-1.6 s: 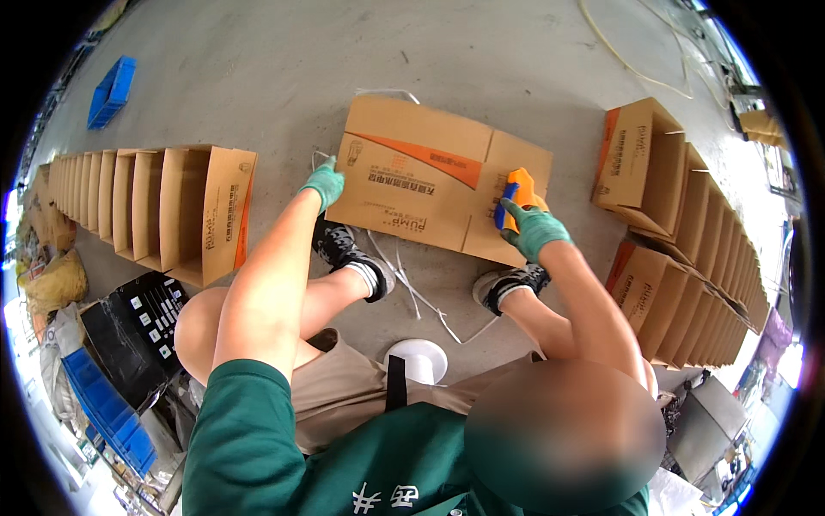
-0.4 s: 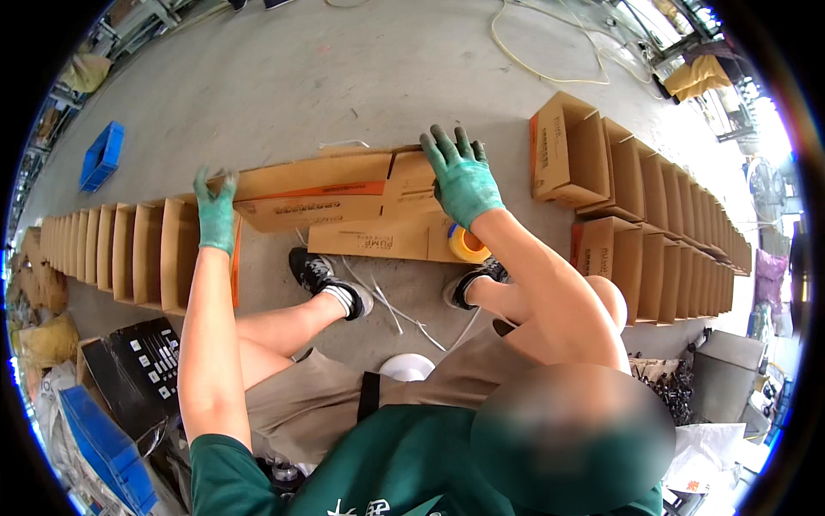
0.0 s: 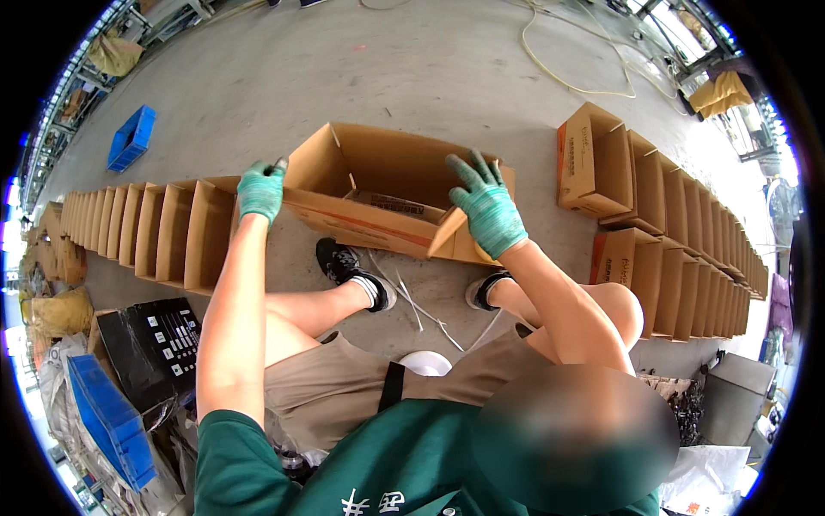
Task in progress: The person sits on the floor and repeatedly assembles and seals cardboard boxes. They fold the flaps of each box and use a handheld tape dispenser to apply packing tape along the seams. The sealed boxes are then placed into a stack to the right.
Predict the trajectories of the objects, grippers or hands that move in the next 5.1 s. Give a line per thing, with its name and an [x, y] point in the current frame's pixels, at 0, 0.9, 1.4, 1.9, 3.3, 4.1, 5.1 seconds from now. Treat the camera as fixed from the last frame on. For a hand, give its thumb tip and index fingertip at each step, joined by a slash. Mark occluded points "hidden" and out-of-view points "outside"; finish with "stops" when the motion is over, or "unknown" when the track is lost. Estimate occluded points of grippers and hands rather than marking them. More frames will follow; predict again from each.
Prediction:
brown cardboard box with orange stripe: [384, 190] [420, 198] [410, 199] [409, 201] [403, 202] [381, 199] [392, 202]
orange and blue tape dispenser: [499, 240] [499, 240] [499, 240] [499, 240] [455, 189] [457, 190] [436, 192]
left hand: [285, 162]/[273, 173] [365, 211]/[343, 193] [360, 185]/[332, 153] [346, 187]/[336, 162] [349, 189]/[333, 163] [402, 175]/[422, 191] [317, 202]/[319, 206]
right hand: [474, 202]/[458, 190] [494, 172]/[491, 172] [474, 195]/[474, 176] [469, 194]/[481, 170] [460, 173]/[457, 167] [464, 182]/[472, 187] [436, 192]/[452, 191]

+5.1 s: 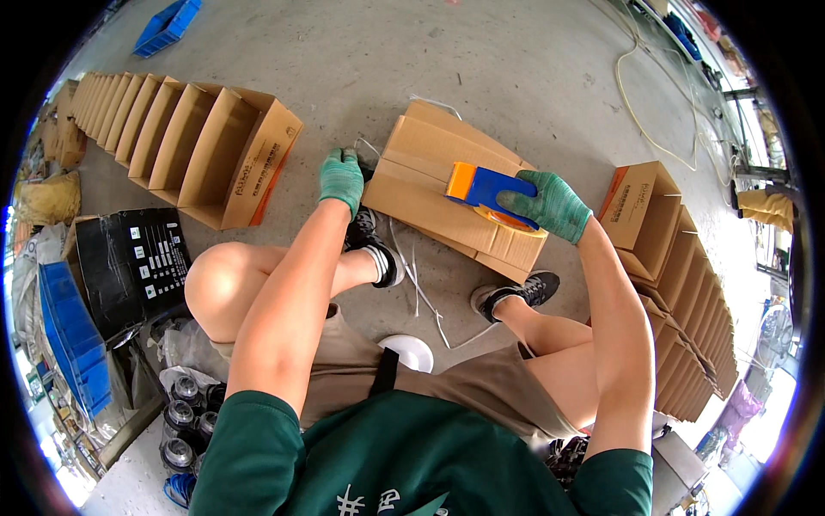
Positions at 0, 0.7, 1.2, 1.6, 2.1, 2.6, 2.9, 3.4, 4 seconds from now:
brown cardboard box with orange stripe: [436, 181] [437, 186] [464, 192] [471, 194] [468, 195] [483, 196] [482, 197] [652, 189] [634, 332]
orange and blue tape dispenser: [494, 196] [492, 196] [573, 235] [578, 247] [545, 239] [545, 233] [535, 220] [541, 229] [541, 229]
left hand: [352, 151]/[351, 156] [393, 146]/[397, 122] [388, 150]/[391, 122] [404, 165]/[392, 120] [526, 229]/[540, 217] [532, 226]/[556, 208] [422, 162]/[396, 118] [372, 45]/[415, 51] [650, 257]/[660, 240]
right hand: [498, 201]/[512, 203] [493, 196]/[509, 201] [577, 242]/[582, 236] [581, 256]/[586, 233] [542, 249]/[550, 239] [512, 232]/[518, 211] [545, 210]/[540, 216] [712, 250]/[670, 211] [602, 393]/[602, 386]

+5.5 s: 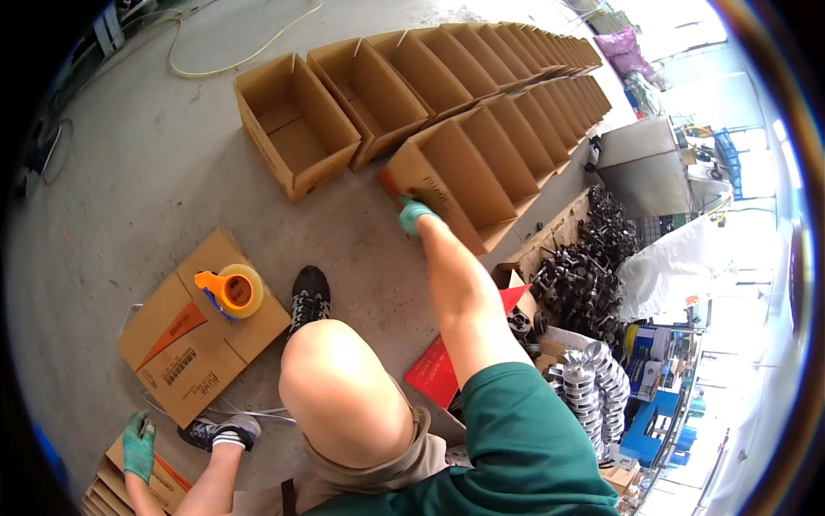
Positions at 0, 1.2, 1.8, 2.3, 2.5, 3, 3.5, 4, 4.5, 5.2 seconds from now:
brown cardboard box with orange stripe: [202, 326] [211, 321] [203, 326] [153, 346] [146, 363] [151, 399] [151, 391] [172, 368] [179, 373] [171, 360]
orange and blue tape dispenser: [232, 290] [245, 275] [245, 276] [248, 291] [246, 338] stops
left hand: [149, 427]/[146, 413] [160, 377]/[151, 373] [154, 375]/[144, 371] [107, 412]/[95, 400] [117, 423]/[104, 412] [97, 428]/[101, 434] [111, 423]/[110, 428] [171, 443]/[156, 415] [160, 404]/[114, 395] [136, 394]/[114, 383]
right hand: [402, 220]/[402, 216] [262, 304]/[248, 301] [260, 304]/[248, 298] [238, 305]/[243, 290] [188, 310]/[183, 288] [188, 344]/[159, 341] [175, 358]/[164, 366] [195, 337]/[192, 323] [186, 323]/[182, 314] [195, 319]/[175, 294]

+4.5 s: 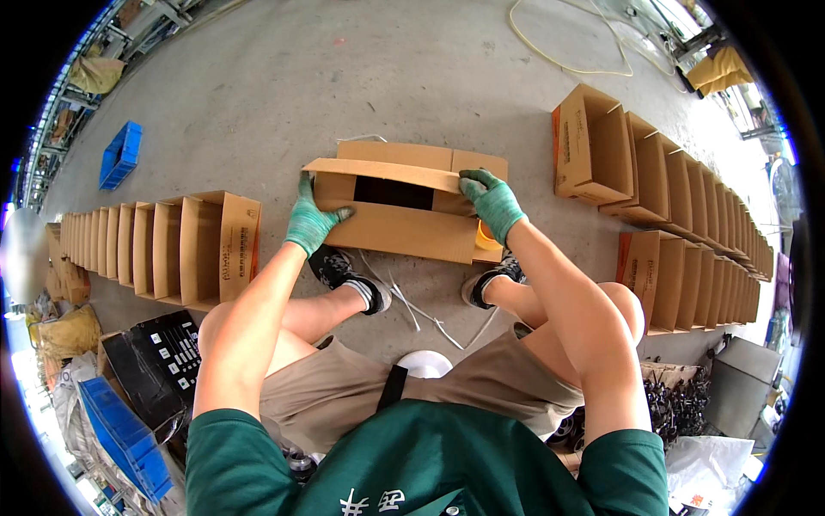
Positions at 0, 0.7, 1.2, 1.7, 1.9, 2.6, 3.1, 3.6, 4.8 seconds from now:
brown cardboard box with orange stripe: [397, 209] [396, 195] [395, 196] [401, 197] [398, 197] [398, 192] [383, 195] [365, 194] [373, 197]
orange and blue tape dispenser: [486, 236] [486, 236] [486, 236] [486, 236] [498, 217] [473, 150] [438, 184] [438, 184] [412, 184]
left hand: [352, 212]/[308, 168] [330, 186]/[317, 161] [327, 187]/[322, 162] [329, 186]/[322, 162] [325, 189]/[319, 165] [327, 187]/[323, 162] [332, 179]/[325, 159] [385, 182]/[406, 187] [331, 184]/[331, 166]
right hand: [462, 185]/[457, 178] [456, 190]/[458, 162] [457, 193]/[467, 163] [482, 172]/[488, 157] [488, 205]/[490, 198] [501, 133]/[490, 125] [447, 178]/[462, 182] [447, 178]/[465, 184] [413, 183]/[434, 180]

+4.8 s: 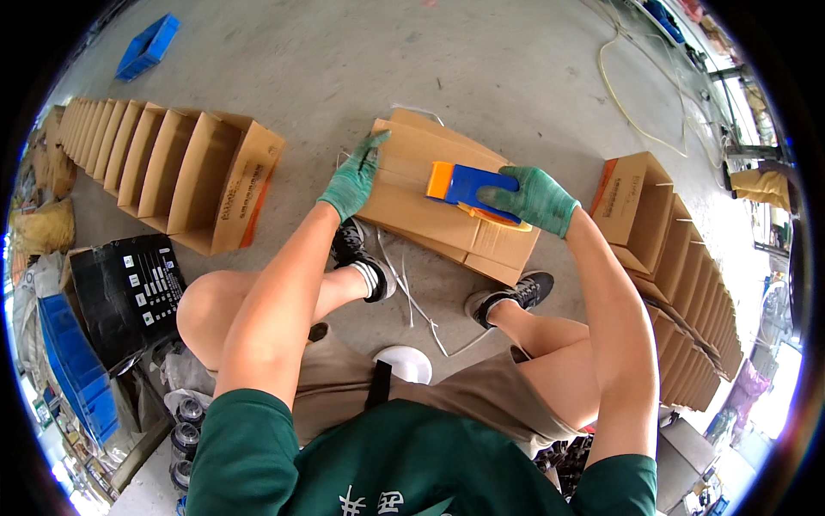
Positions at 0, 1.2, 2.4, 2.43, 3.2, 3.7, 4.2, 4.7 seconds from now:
brown cardboard box with orange stripe: [423, 184] [454, 193] [453, 190] [450, 184] [669, 302] [616, 343] [619, 337] [636, 336]
orange and blue tape dispenser: [478, 193] [538, 237] [532, 225] stops
left hand: [379, 153]/[385, 133] [527, 229]/[538, 217] [371, 138]/[349, 133] [368, 131]/[353, 127] [649, 250]/[665, 254] [433, 211]/[446, 200] [381, 212]/[393, 205] [363, 202]/[371, 193]
right hand: [482, 194]/[499, 196] [529, 244]/[533, 233] [522, 193]/[514, 203] [537, 190]/[524, 200] [650, 387]/[651, 377] [592, 374]/[612, 380] [590, 344]/[597, 327] [632, 346]/[640, 353]

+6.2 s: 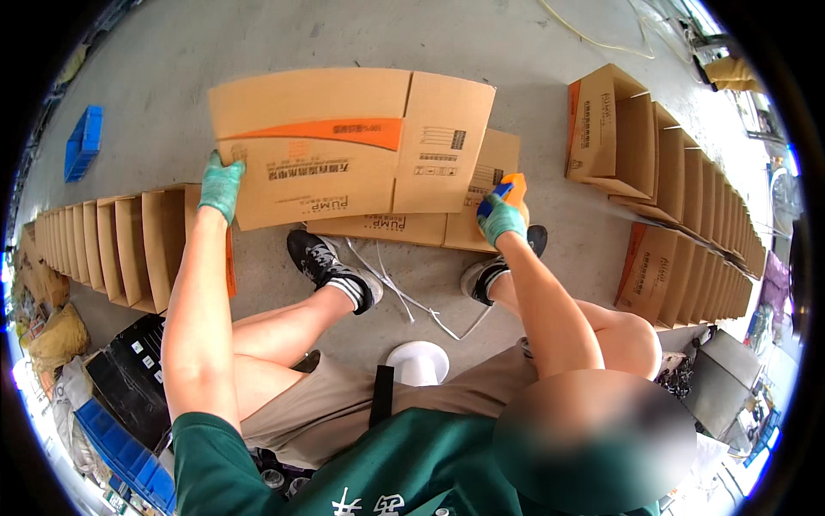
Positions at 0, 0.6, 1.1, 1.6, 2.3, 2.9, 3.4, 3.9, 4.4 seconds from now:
brown cardboard box with orange stripe: [351, 144] [314, 281] [338, 333] [416, 228] [401, 247] [387, 227] [376, 237] [353, 238] [323, 247]
orange and blue tape dispenser: [505, 200] [492, 247] [492, 247] [492, 247] [492, 247] [492, 247] [501, 189] [528, 147] [434, 196]
left hand: [242, 163]/[240, 149] [212, 170]/[189, 163] [231, 175]/[223, 185] [329, 223]/[323, 191] [325, 189]/[271, 145] [300, 176]/[284, 152] [300, 181]/[286, 159] stops
right hand: [481, 202]/[494, 195] [478, 176]/[453, 127] [468, 217]/[447, 214] [474, 180]/[472, 165] [460, 192]/[466, 157] [448, 186]/[465, 146] [475, 198]/[477, 186] [552, 144]/[542, 115] [449, 182]/[451, 169]

